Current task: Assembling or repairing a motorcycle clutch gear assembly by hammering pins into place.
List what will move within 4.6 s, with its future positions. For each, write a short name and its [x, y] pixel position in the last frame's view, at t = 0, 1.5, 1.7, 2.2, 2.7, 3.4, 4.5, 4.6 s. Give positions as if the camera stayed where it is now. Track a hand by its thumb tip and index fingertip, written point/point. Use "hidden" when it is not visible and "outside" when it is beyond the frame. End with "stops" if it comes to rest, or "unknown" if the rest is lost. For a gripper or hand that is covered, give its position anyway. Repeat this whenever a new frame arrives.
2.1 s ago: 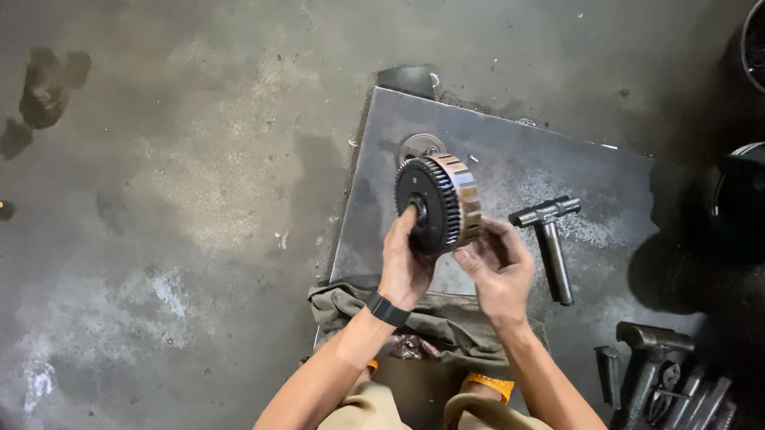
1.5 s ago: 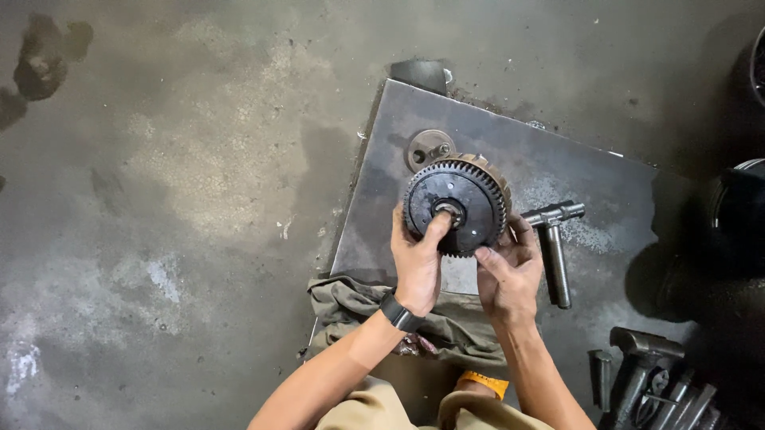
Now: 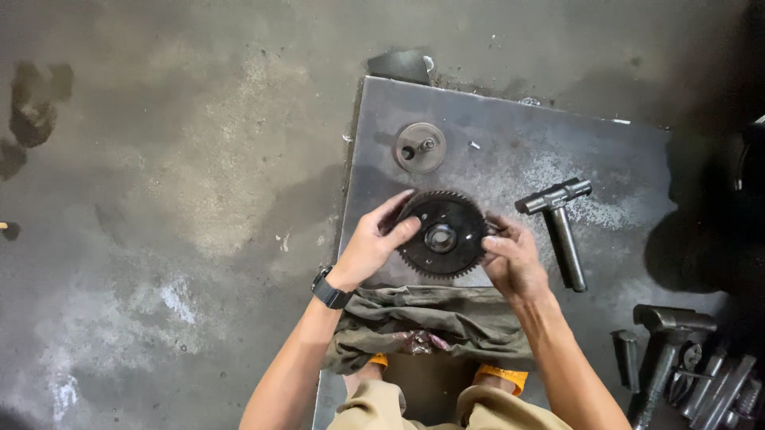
clutch basket with black gear: [441, 235] [408, 159] stops
small steel hammer: [559, 219] [559, 219] [559, 219] [561, 209] [477, 163] [548, 126] [544, 174] [437, 157]
left hand: [412, 222]/[413, 194] [388, 148]/[381, 141] [409, 156]/[383, 134] [406, 161]/[385, 148] [404, 158]/[374, 132] stops
right hand: [487, 240]/[479, 212] [444, 150]/[442, 146] [456, 154]/[454, 151] [552, 231]/[570, 224] [471, 180]/[477, 179] [528, 162]/[520, 171] [528, 187]/[503, 178] [447, 175]/[470, 177]

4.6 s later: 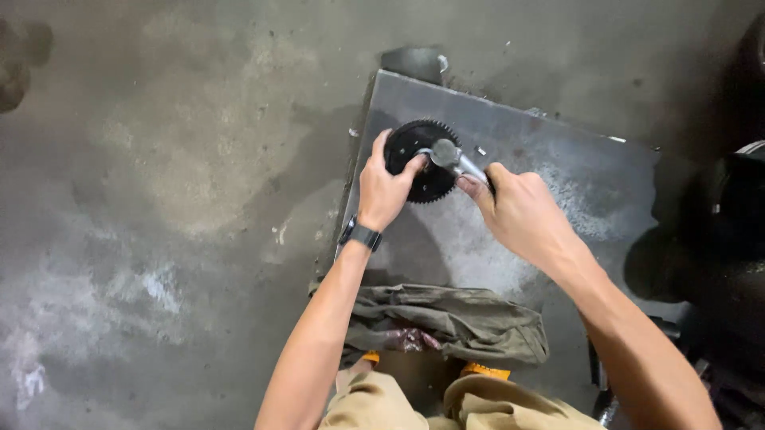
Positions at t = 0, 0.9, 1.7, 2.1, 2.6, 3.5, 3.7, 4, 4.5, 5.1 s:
clutch basket with black gear: [421, 161] [419, 162] [423, 158] [423, 160] [424, 156] [421, 158] [421, 161] [424, 158] [422, 160] [401, 172]
small steel hammer: [464, 166] [468, 187] [616, 184] [651, 189] [622, 212] [719, 158] [485, 170] [734, 162] [577, 207] [566, 232]
left hand: [421, 157]/[391, 127] [422, 159]/[390, 128] [422, 158]/[390, 128] [422, 157]/[391, 127] [423, 155]/[391, 125] [421, 155]/[391, 125] [421, 158]/[391, 128] [422, 155]/[392, 127] [422, 159]/[389, 132] [381, 169]/[395, 167]
right hand: [471, 184]/[492, 188] [487, 214]/[508, 213] [583, 189]/[535, 196] [556, 200]/[532, 206] [509, 214]/[512, 203] [653, 212]/[595, 199] [486, 180]/[491, 188] [587, 203]/[556, 192] [555, 220]/[559, 231] [562, 231]/[581, 229]

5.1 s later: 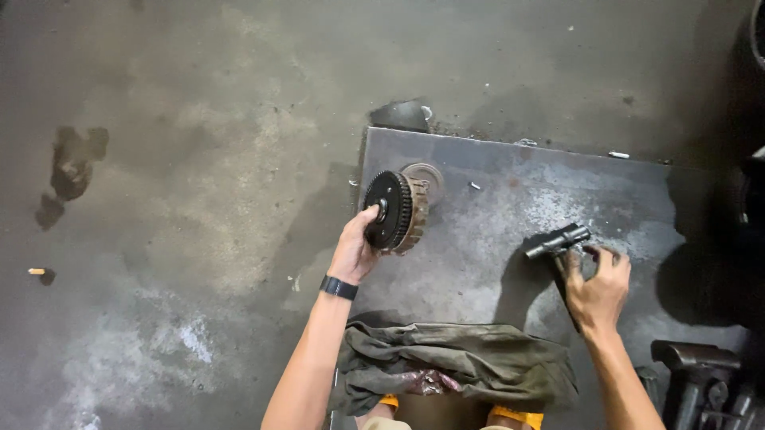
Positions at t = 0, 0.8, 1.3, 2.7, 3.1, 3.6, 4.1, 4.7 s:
clutch basket with black gear: [394, 211] [391, 244] [391, 264] [431, 237] [452, 235] [457, 252] [422, 236] [404, 197]
small metal pin: [475, 185] [484, 201] [409, 302] hidden hidden hidden hidden hidden
left hand: [374, 211]/[389, 208] [380, 244]/[429, 234] [397, 259]/[435, 254] [404, 246]/[434, 234] [421, 258]/[413, 234] [442, 258]/[438, 239] [394, 235]/[402, 224] [378, 192]/[385, 191]
right hand: [567, 254]/[587, 250] [482, 208]/[487, 192] [421, 313]/[427, 303] [425, 296]/[461, 240] [492, 269]/[512, 213] [501, 260]/[507, 217] [457, 229]/[458, 201] [434, 184]/[434, 172]

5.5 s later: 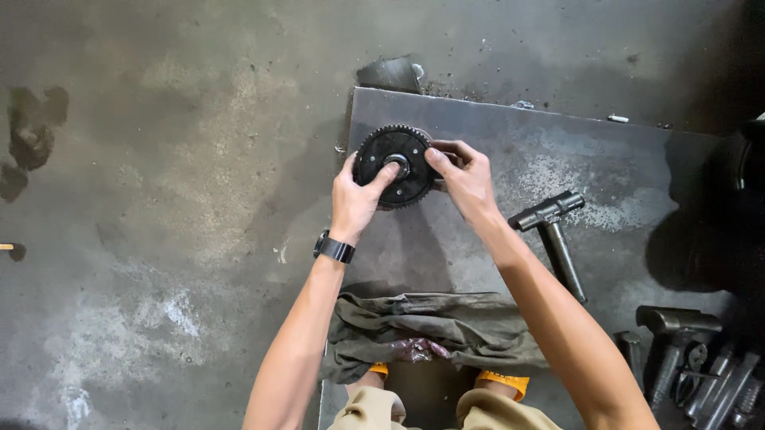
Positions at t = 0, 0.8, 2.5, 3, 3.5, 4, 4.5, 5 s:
clutch basket with black gear: [396, 166] [397, 160] hidden [442, 261] [450, 273] [456, 272] [450, 273] [445, 271]
metal pliers: [692, 370] [692, 370] [707, 378] [713, 318] [668, 317] [554, 313] [495, 276] [483, 264]
right hand: [432, 152]/[430, 144] [443, 161]/[434, 152] [691, 395]/[711, 387] [689, 340]/[722, 339] [736, 351]/[738, 339] [555, 311]/[573, 291] [498, 282]/[511, 267] [495, 277]/[506, 261]

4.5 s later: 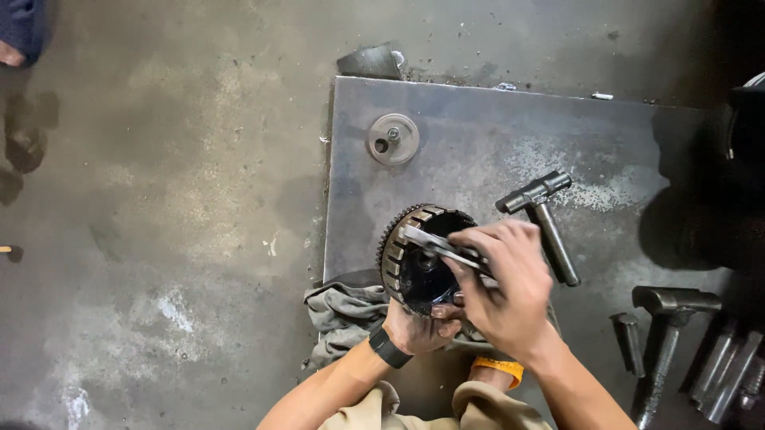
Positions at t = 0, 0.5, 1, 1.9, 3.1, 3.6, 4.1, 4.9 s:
clutch basket with black gear: [424, 259] [419, 257] [425, 259] [453, 252] [386, 149] stops
small steel hammer: [541, 214] [541, 214] [541, 214] [541, 214] [541, 214] [541, 214] [548, 212] [435, 140]
metal pliers: [445, 248] [447, 235] [653, 229] hidden hidden hidden hidden hidden
left hand: [421, 267]/[451, 279] [417, 269]/[441, 277] [431, 264]/[474, 272] [446, 251]/[482, 265] [382, 143]/[356, 125] [383, 143]/[348, 117] [382, 153]/[358, 133] [385, 153]/[356, 129]
right hand: [452, 256]/[460, 239] [449, 252]/[457, 234] [569, 245]/[598, 237] [598, 294]/[604, 274] [419, 142]/[423, 128] [428, 142]/[431, 127] [548, 237]/[568, 224] [435, 180]/[440, 135]

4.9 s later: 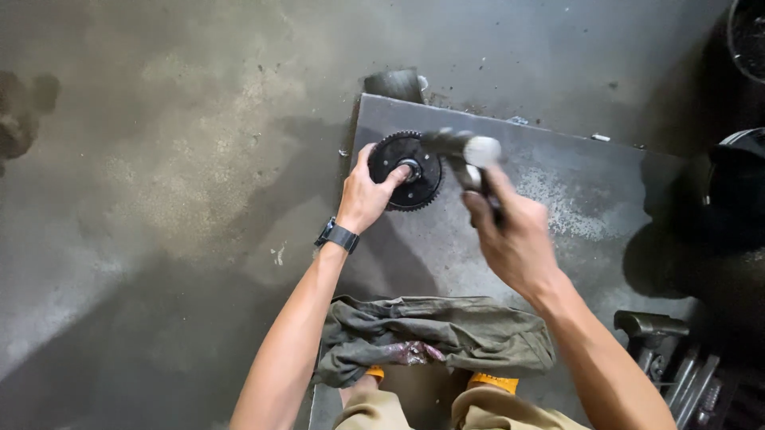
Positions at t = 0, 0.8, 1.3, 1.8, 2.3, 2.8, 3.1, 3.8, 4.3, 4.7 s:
small steel hammer: [469, 165] [477, 156] [485, 179] [474, 183] [563, 154] [540, 191] [459, 170] [465, 165] [463, 176] [452, 181]
right hand: [466, 202]/[473, 161] [477, 191]/[484, 153] [482, 216]/[485, 189] [465, 221]/[469, 186] [535, 194]/[531, 161] [518, 222]/[519, 198] [472, 205]/[476, 175] [470, 189]/[473, 169] [471, 197]/[477, 164] [467, 205]/[471, 168]

